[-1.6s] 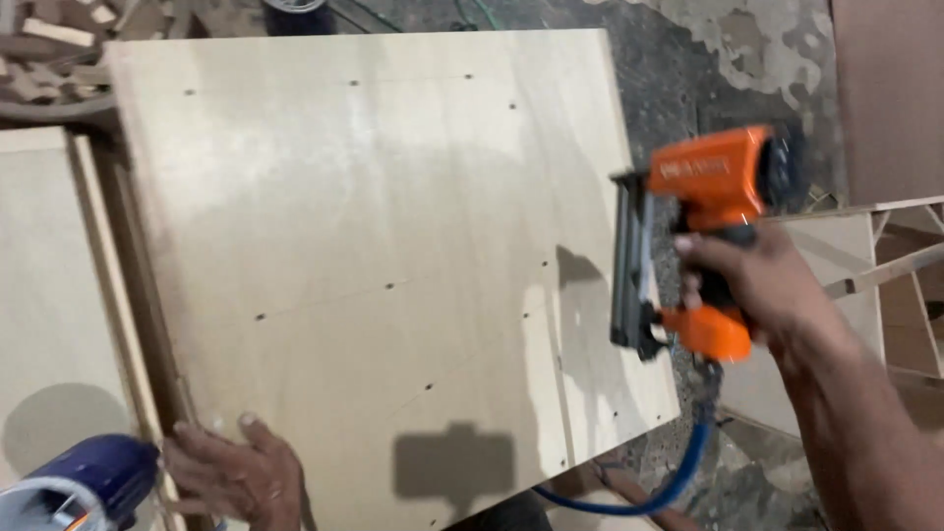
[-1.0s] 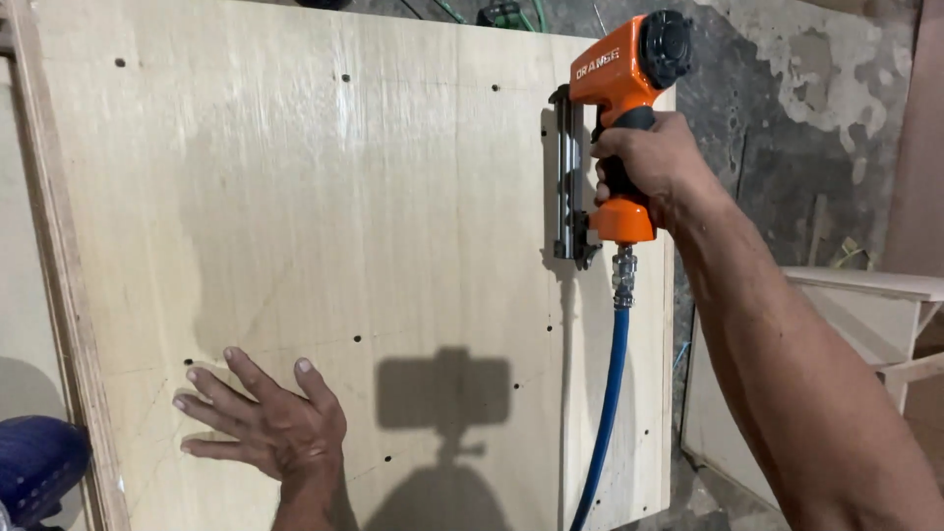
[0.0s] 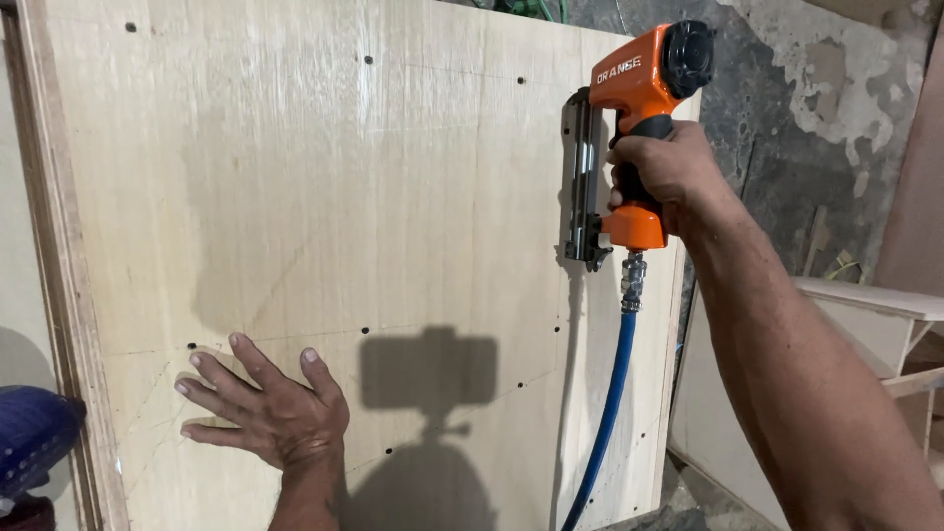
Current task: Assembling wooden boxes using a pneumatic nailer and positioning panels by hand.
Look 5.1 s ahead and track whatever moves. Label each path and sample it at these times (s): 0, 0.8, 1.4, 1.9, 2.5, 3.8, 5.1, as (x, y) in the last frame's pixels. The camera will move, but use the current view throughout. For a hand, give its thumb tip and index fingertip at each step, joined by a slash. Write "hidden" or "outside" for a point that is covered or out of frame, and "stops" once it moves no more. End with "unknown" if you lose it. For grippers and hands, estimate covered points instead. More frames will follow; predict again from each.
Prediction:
orange pneumatic nailer: (634, 136) (633, 180) (631, 207) (627, 239) (629, 285) (620, 360) outside
left hand: (303, 351)/(230, 337) (305, 351)/(230, 336) (305, 349)/(231, 337) (303, 351)/(230, 340) (305, 352)/(232, 340) (303, 354)/(231, 342) outside
right hand: (616, 155)/(632, 151) (612, 203)/(632, 198) (610, 230)/(632, 227) (607, 263)/(622, 252) (608, 306)/(624, 302) (602, 378)/(621, 389) outside

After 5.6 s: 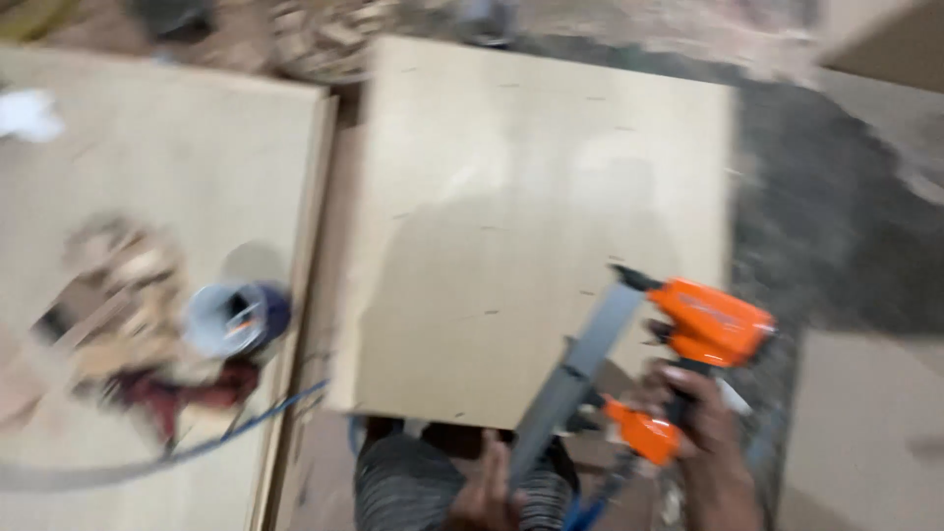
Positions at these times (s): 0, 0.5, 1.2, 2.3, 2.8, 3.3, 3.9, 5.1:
orange pneumatic nailer: (671, 366) (422, 315) (354, 283) hidden hidden hidden (348, 384) (476, 461)
silver strip of nails: hidden hidden hidden hidden hidden (205, 292) (285, 316) (275, 323)
left hand: (523, 490)/(500, 445) (223, 363)/(227, 353) (394, 425)/(395, 412) (259, 313)/(251, 317) (239, 309)/(242, 315) (196, 298)/(207, 295) (255, 327)/(276, 332) (266, 328)/(273, 329)
right hand: (664, 379)/(646, 337) (421, 323)/(427, 326) (353, 289)/(353, 274) unknown

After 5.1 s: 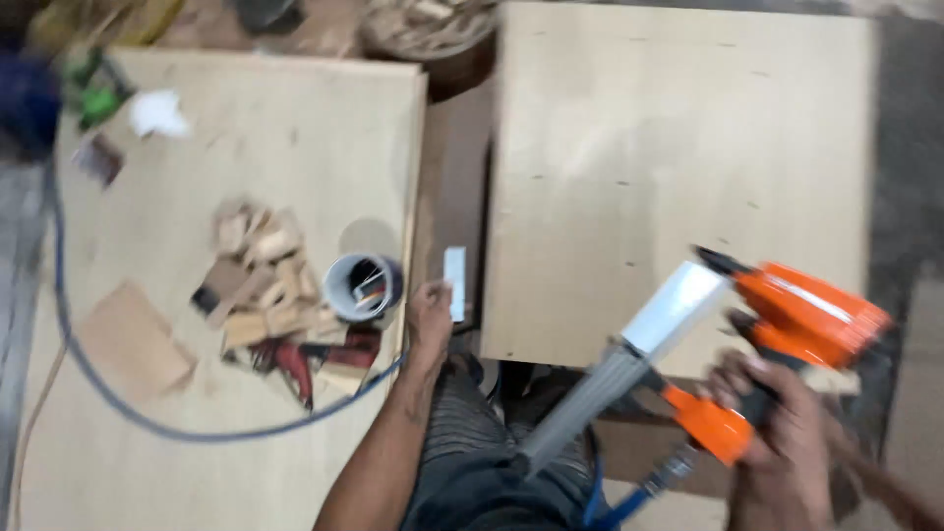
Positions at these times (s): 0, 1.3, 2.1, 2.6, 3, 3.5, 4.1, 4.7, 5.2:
orange pneumatic nailer: (752, 366) (725, 356) (789, 379) (799, 387) (813, 384) (828, 390) (793, 396) (736, 336) (653, 210)
silver strip of nails: (454, 283) (636, 287) (697, 304) (699, 307) (729, 337) (749, 331) hidden hidden hidden
left hand: (448, 288)/(451, 289) (635, 312)/(614, 287) (664, 313)/(656, 316) (691, 331)/(661, 301) (685, 343)/(652, 310) (632, 494)/(624, 463) (707, 475)/(727, 459) (658, 401)/(658, 303) (473, 265)/(470, 258)
right hand: (748, 364)/(737, 333) (710, 373)/(715, 376) (761, 390)/(761, 366) (772, 400)/(777, 379) (795, 400)/(793, 380) (823, 409)/(803, 350) (790, 421)/(767, 363) (740, 344)/(714, 301) (645, 209)/(643, 205)

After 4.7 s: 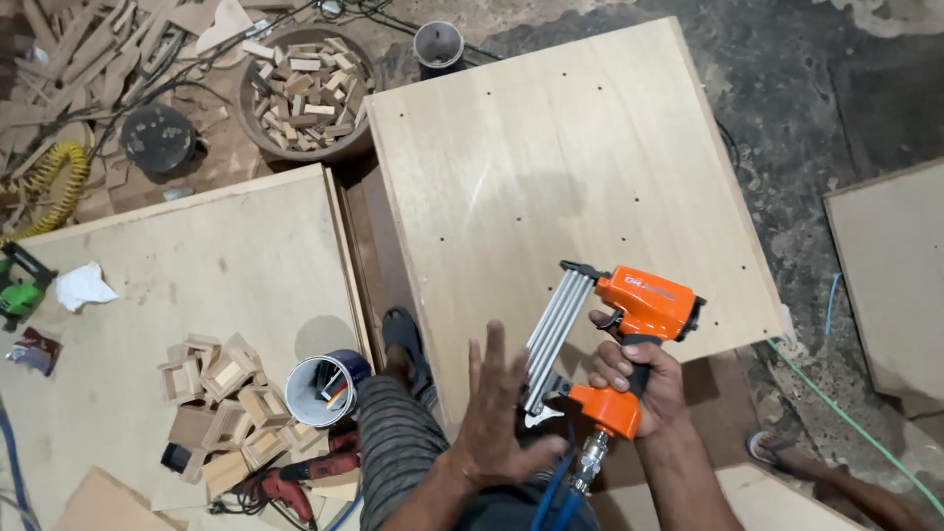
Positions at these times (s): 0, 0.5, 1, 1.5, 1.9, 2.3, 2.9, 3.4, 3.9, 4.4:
orange pneumatic nailer: (622, 342) (522, 248) (517, 285) (533, 204) (526, 47) (557, 7) (571, 4) outside outside (576, 8)
left hand: (560, 433)/(522, 347) (410, 331)/(410, 324) (353, 295)/(353, 299) (351, 121)/(347, 117) (413, 62)/(413, 73) (416, 64)/(412, 83) (416, 69)/(413, 87) (417, 76)/(411, 93) (415, 83)/(412, 95) (452, 70)/(451, 75)
right hand: (625, 350)/(596, 314) (514, 249)/(515, 244) (521, 283)/(499, 303) (521, 197)/(522, 203) (506, 49)/(515, 51) (541, 15)/(544, 15) (557, 9)/(563, 9) outside outside (560, 11)/(560, 11)

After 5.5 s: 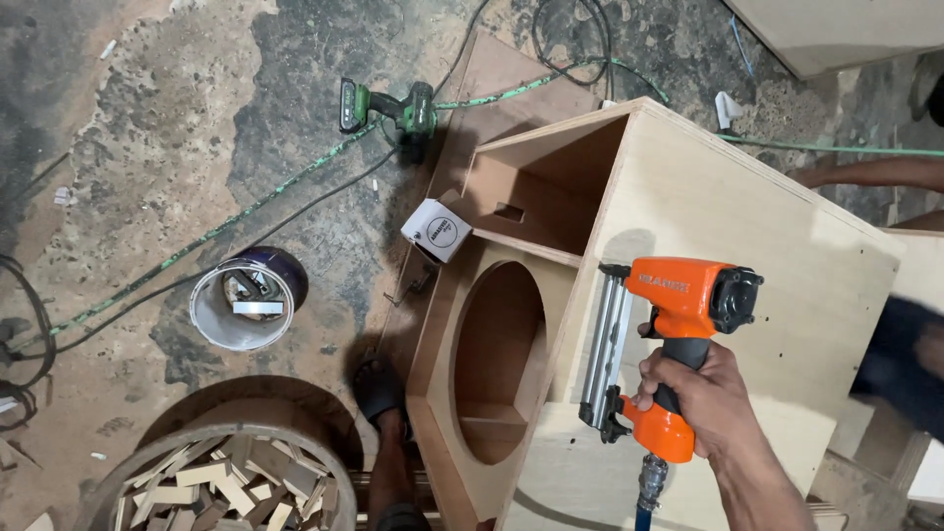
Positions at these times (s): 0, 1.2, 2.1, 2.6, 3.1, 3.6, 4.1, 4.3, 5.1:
orange pneumatic nailer: (667, 342) (685, 347) (722, 411) (704, 366) (700, 376) (695, 395) (688, 419) (684, 427) (669, 489)
left hand: (380, 358)/(375, 364) (389, 358)/(385, 370) (499, 522)/(499, 526) (503, 529)/(501, 522) stops
right hand: (654, 368)/(644, 347) (674, 371)/(668, 367) (707, 434)/(704, 436) (687, 388)/(686, 386) (684, 397)/(684, 390) (677, 417)/(677, 413) (672, 446)/(675, 439) (670, 455)/(660, 422) (654, 518)/(652, 519)

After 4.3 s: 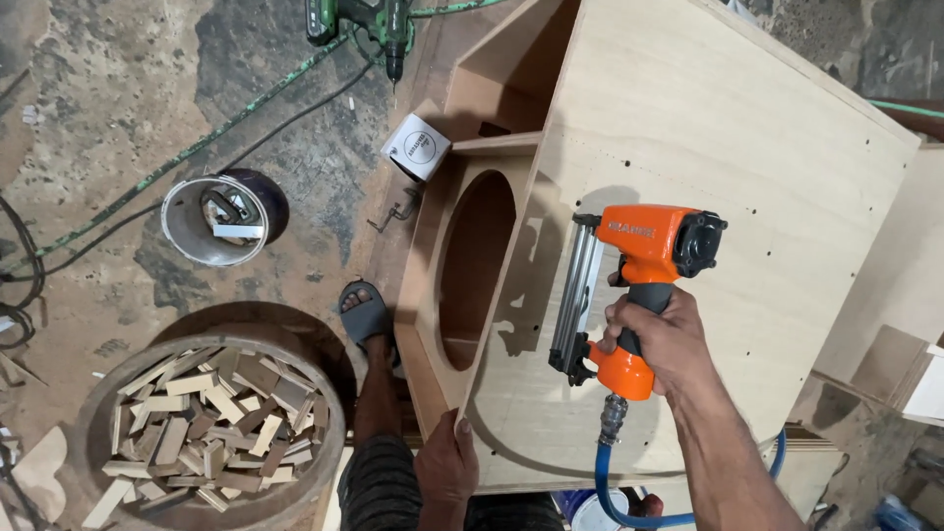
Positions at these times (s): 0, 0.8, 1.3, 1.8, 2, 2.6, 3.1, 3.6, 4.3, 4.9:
orange pneumatic nailer: (634, 289) (617, 353) (610, 364) (601, 387) (597, 394) (592, 430) (578, 439) (576, 457) (566, 489) (559, 511)
right hand: (619, 318)/(611, 287) (601, 382)/(598, 382) (594, 394)/(592, 390) (585, 418)/(583, 415) (582, 425)/(580, 422) (579, 471)/(574, 475) (565, 475)/(559, 468) (561, 489)/(556, 460) outside outside

